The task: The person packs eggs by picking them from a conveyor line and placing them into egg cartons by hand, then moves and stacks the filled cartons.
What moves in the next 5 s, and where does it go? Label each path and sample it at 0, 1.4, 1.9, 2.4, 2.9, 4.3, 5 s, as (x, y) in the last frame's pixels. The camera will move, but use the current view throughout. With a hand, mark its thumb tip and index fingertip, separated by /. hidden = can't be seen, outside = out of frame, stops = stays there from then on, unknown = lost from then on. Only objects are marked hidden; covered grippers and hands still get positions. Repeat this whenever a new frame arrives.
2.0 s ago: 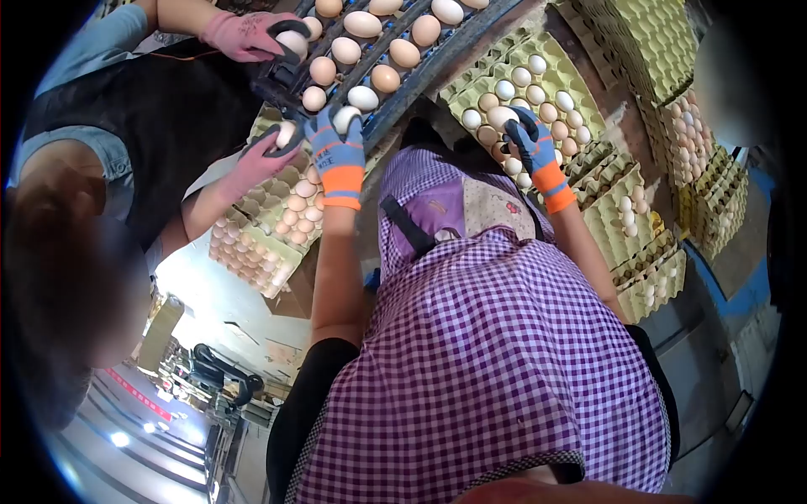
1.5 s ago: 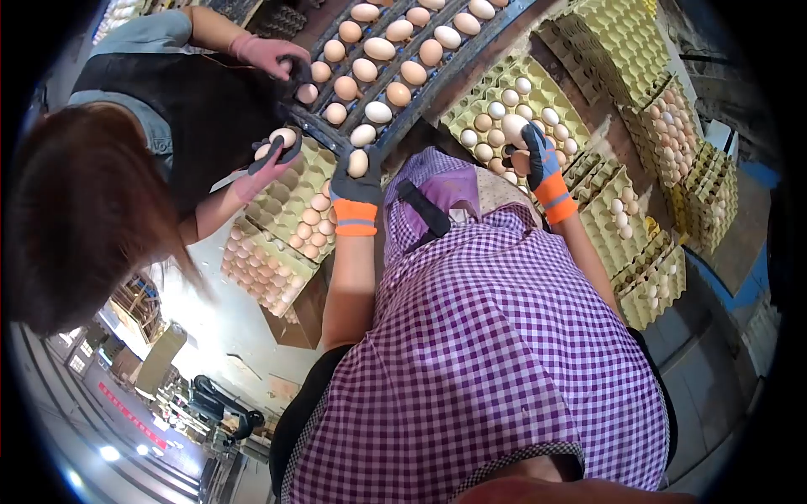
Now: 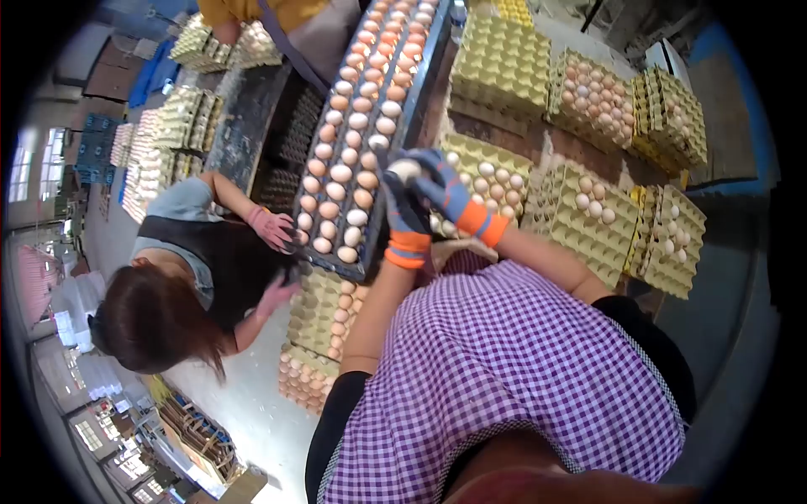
left hand: (409, 185)/(409, 160) (326, 248)/(305, 254) (349, 253)/(330, 251) (328, 260)/(322, 258) (335, 247)/(302, 243) (387, 240)/(367, 238) (458, 217)/(455, 203)
right hand: (415, 178)/(409, 154) (440, 224)/(435, 212) (448, 220)/(441, 209) (450, 218)/(446, 209) (469, 227)/(469, 219) (507, 194)/(510, 182) (487, 203)/(490, 192)

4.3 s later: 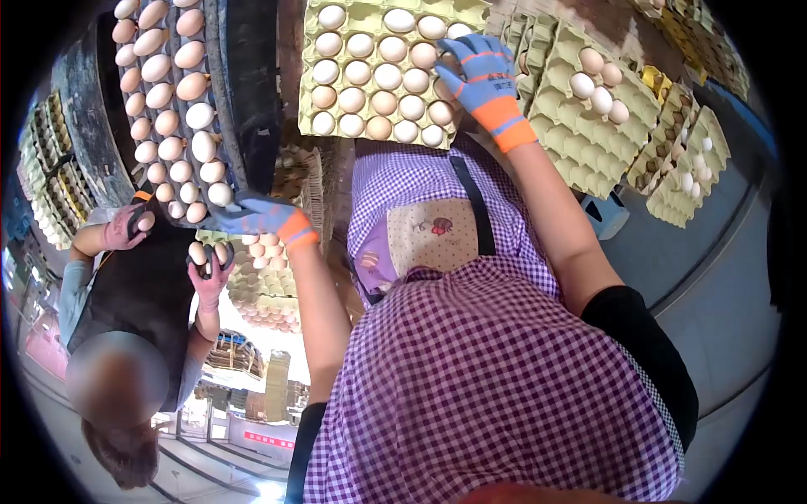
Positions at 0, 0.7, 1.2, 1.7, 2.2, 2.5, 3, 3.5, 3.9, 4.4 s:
light brown egg: (380, 127) (380, 127) (380, 127) (373, 143) (359, 165) (377, 198) (381, 202) (416, 149) (454, 155) (446, 184)
white egg: (387, 77) (387, 77) (387, 77) (492, 157) hidden hidden hidden (484, 140) (517, 164) (471, 152)
cream egg: hidden hidden hidden (453, 77) (453, 77) (453, 77) (450, 88) (487, 119) (530, 150) (461, 140)
left hand: (249, 192)/(222, 203) (352, 115)/(341, 96) (366, 164)/(358, 141) (374, 155)/(368, 129) (363, 143)/(361, 129) (379, 175)/(379, 163) (380, 181)/(380, 171) (412, 159)/(417, 121) (446, 145)/(465, 115) (441, 192)/(441, 114)
right hand: (438, 68)/(444, 44) (400, 88)/(404, 65) (383, 98)/(394, 71) (503, 148)/(490, 138) (451, 99)/(482, 82) (449, 88)/(467, 66) (459, 99)/(463, 78) (513, 129)/(478, 90) (543, 167)/(527, 133) (484, 146)/(465, 120)

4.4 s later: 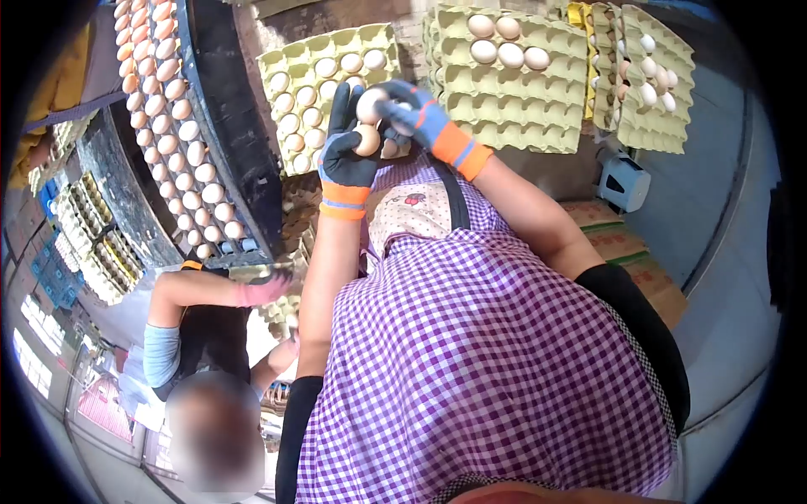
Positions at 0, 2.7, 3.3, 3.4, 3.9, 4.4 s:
partly filled green egg tray: (330, 94) (330, 94) (330, 94) (330, 94) (330, 94) (349, 103)
light brown egg: (366, 140) (279, 217) hidden hidden hidden hidden
white egg: (402, 123) (313, 215) hidden hidden hidden hidden
left hand: (351, 138)/(344, 88) (275, 222)/(253, 203) (309, 211)/(315, 200) (312, 209)/(317, 197) (301, 181)/(300, 170) (299, 147)/(295, 143)
right hand: (384, 99)/(373, 91) (265, 228)/(260, 223) (330, 133)/(332, 107) (343, 125)/(348, 103) (381, 97)/(394, 63) (399, 126)/(418, 101)

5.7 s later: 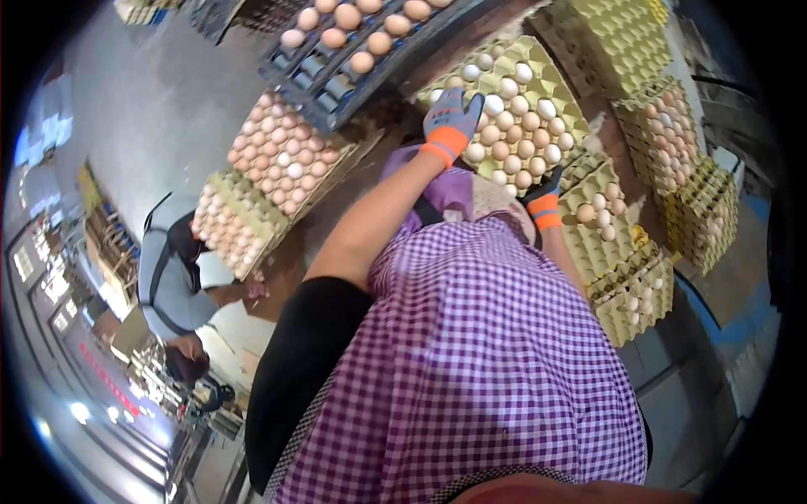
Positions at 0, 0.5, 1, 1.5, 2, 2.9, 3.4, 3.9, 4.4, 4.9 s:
partly filled green egg tray: (511, 120) (517, 118) (505, 120) (504, 118) (508, 107) (501, 114) (589, 216) (606, 233) (606, 218) (606, 218)
pale egg: hidden hidden hidden hidden hidden hidden (534, 111) (534, 111) (534, 111) (561, 131)
left hand: (481, 100)/(461, 95) (485, 83)/(470, 78) (464, 77)/(449, 73) (465, 72)/(454, 72) (464, 76)/(460, 80) (455, 74)/(451, 76) (554, 197)/(568, 180) (541, 197)/(546, 180) (505, 102)/(520, 94) (489, 86)/(490, 68)

